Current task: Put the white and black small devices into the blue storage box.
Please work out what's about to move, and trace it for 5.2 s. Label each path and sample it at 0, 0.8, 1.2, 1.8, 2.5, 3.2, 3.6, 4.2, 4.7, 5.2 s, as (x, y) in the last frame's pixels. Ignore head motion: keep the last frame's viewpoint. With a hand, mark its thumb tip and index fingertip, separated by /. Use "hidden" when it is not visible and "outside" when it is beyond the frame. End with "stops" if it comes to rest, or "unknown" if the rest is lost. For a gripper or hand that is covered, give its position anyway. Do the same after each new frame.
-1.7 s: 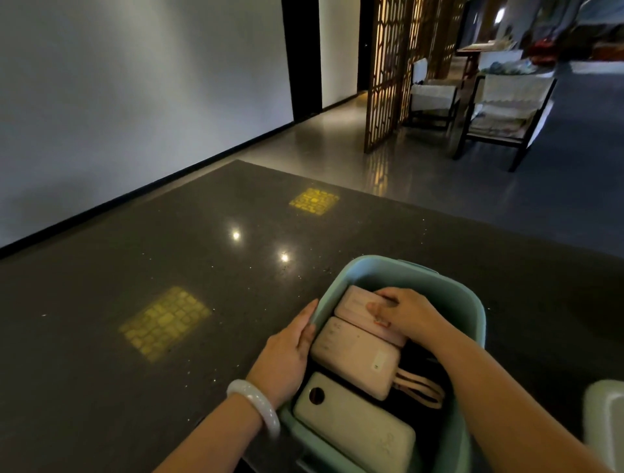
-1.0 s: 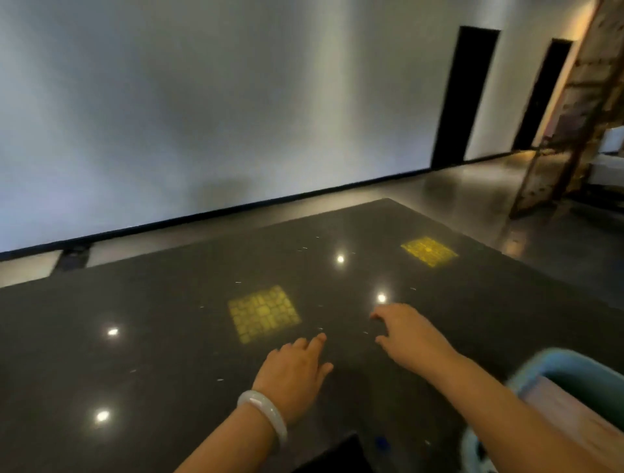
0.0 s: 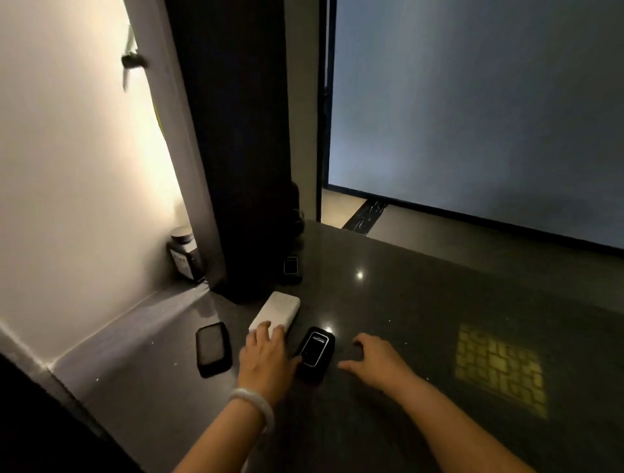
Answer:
white power bank: (276, 314) (284, 328) (358, 359) outside hidden hidden hidden hidden hidden hidden
small black device with silver outline: (314, 352) (335, 355) (424, 390) hidden hidden hidden hidden hidden hidden hidden
left hand: (301, 351)/(283, 320) (293, 346)/(275, 314) (370, 381)/(348, 336) outside unknown
right hand: (335, 364)/(351, 340) (318, 370)/(347, 329) (401, 402)/(442, 361) unknown

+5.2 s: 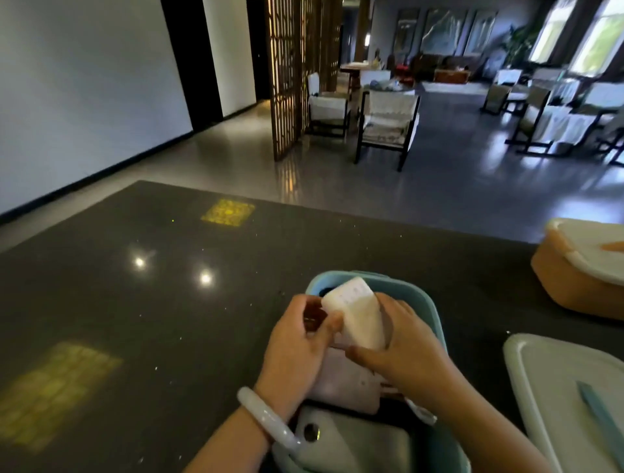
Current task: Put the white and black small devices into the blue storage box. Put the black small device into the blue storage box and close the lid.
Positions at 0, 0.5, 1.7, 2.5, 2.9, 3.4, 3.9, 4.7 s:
white power bank: (357, 318) (330, 414) (332, 432) (340, 421) stops
left hand: (345, 313)/(328, 304) (291, 347)/(304, 351) (296, 355)/(299, 344) (201, 406)/(182, 372) outside unknown
right hand: (340, 351)/(361, 292) (328, 456)/(326, 364) (330, 459)/(320, 381) (220, 394)/(198, 350) outside unknown

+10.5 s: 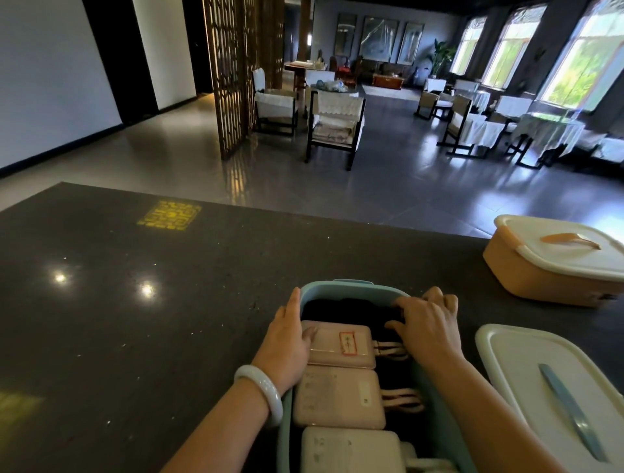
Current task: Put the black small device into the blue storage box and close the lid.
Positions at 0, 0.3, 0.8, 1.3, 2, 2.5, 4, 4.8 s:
cream lid with blue handle: (560, 398) (560, 398) (560, 398) (560, 398) outside (581, 427) (372, 400) (383, 415)
left hand: (315, 325)/(300, 280) (316, 325)/(299, 280) (317, 325)/(299, 280) (319, 327)/(300, 280) (486, 360)/(457, 312) (553, 425)/(506, 386) (296, 378)/(280, 342) outside/(377, 455)
right hand: (384, 316)/(389, 298) (385, 313)/(391, 293) (387, 314)/(392, 293) (390, 312)/(392, 293) (513, 348)/(513, 324) outside (448, 399)/(443, 373) outside/(404, 469)

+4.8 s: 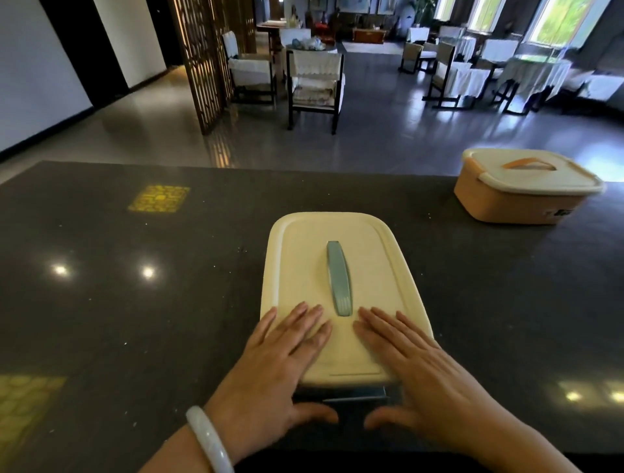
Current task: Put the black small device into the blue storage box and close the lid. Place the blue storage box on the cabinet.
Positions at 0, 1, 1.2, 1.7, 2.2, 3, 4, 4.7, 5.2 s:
blue storage box: (346, 392) (346, 392) (346, 392) (346, 392) (346, 392) (341, 291) (353, 333) (444, 383) outside
cream lid with blue handle: (341, 291) (348, 282) (344, 285) (343, 280) (342, 278) (341, 285) (350, 313) (450, 357) outside
left hand: (343, 412)/(335, 315) (334, 311)/(324, 265) (340, 251)/(325, 217) (334, 252)/(322, 219) (335, 253)/(322, 219) (348, 254)/(338, 218) (271, 281)/(244, 287) (347, 301)/(326, 319) outside
right hand: (363, 426)/(356, 321) (375, 318)/(362, 272) (343, 249)/(350, 213) (322, 222)/(326, 217) (331, 219)/(327, 212) (371, 222)/(372, 230) (434, 280)/(433, 301) (542, 331)/(542, 364) outside

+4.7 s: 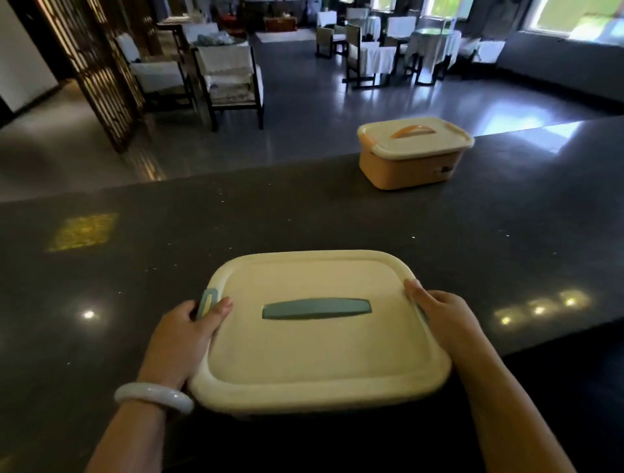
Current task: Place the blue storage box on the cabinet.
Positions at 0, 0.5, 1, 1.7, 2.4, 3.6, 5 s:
blue storage box: (320, 346) outside outside outside outside outside outside
cream lid with blue handle: (318, 322) outside outside outside outside outside outside
left hand: (232, 296)/(220, 318) (588, 301)/(533, 298) outside outside outside outside outside
right hand: (406, 277)/(410, 305) outside outside outside outside outside outside

